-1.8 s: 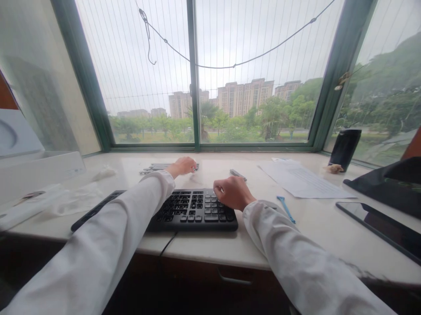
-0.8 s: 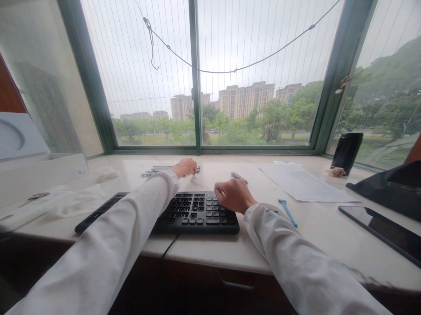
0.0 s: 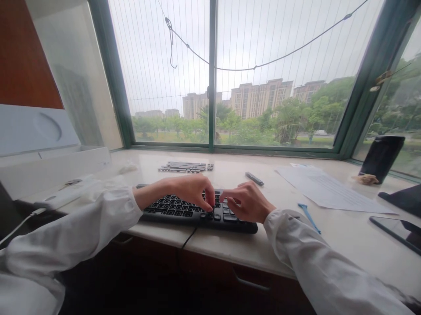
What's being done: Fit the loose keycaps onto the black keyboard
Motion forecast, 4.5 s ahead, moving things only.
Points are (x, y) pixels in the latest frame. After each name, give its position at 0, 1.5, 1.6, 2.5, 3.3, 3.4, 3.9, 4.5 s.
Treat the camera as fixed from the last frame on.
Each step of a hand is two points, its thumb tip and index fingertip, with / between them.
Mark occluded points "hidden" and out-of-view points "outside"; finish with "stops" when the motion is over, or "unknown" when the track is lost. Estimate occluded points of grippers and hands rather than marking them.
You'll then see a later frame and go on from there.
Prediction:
right hand: (229, 201)/(222, 204) (225, 211)/(218, 215) (225, 211)/(218, 215) stops

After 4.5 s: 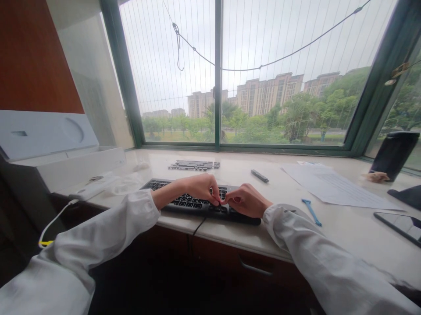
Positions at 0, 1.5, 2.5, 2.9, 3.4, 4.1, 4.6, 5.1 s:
left hand: (218, 205)/(221, 203) (212, 206)/(220, 203) (208, 206)/(217, 213) (209, 205)/(216, 213) (209, 205)/(217, 212) (212, 207)/(216, 207) (210, 204)/(212, 208) (210, 205)/(212, 208)
right hand: (230, 202)/(224, 206) (219, 202)/(220, 204) stops

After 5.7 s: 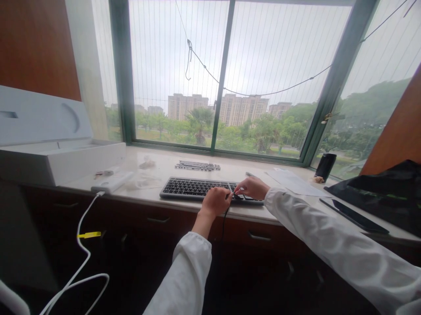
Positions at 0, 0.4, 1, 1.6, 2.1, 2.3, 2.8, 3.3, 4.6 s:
left hand: (233, 194)/(231, 198) (233, 194)/(231, 198) (236, 194)/(233, 197) (235, 195)/(233, 199) (234, 195)/(233, 197) (233, 193)/(233, 196) (232, 190)/(232, 194) (220, 185)/(222, 190) (221, 186)/(222, 191)
right hand: (236, 193)/(236, 193) (236, 194)/(236, 192) (235, 193)/(235, 192) (236, 194)/(235, 193) (235, 194)/(235, 193) (237, 192)/(236, 192) (236, 176)/(236, 179) (223, 169)/(224, 169) (221, 169)/(221, 169)

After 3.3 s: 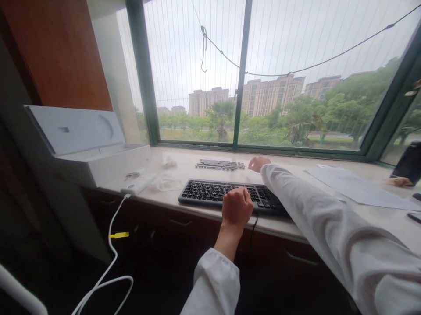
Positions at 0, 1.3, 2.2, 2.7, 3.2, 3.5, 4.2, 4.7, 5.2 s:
small black keycap: (242, 167) (245, 168) (266, 178) (267, 185) (266, 188) (269, 193) stops
left hand: (245, 190)/(248, 196) (245, 192)/(247, 197) (246, 191)/(245, 196) (248, 192)/(246, 196) (264, 191)/(261, 191) (261, 195)/(268, 190) (261, 197)/(267, 195) stops
right hand: (248, 168)/(249, 168) (246, 168)/(246, 167) (266, 178)/(262, 179) (268, 184)/(262, 184) (269, 190)/(260, 188) (271, 195)/(264, 195) (267, 195)/(264, 194) (267, 195)/(265, 194) (270, 197)/(267, 195)

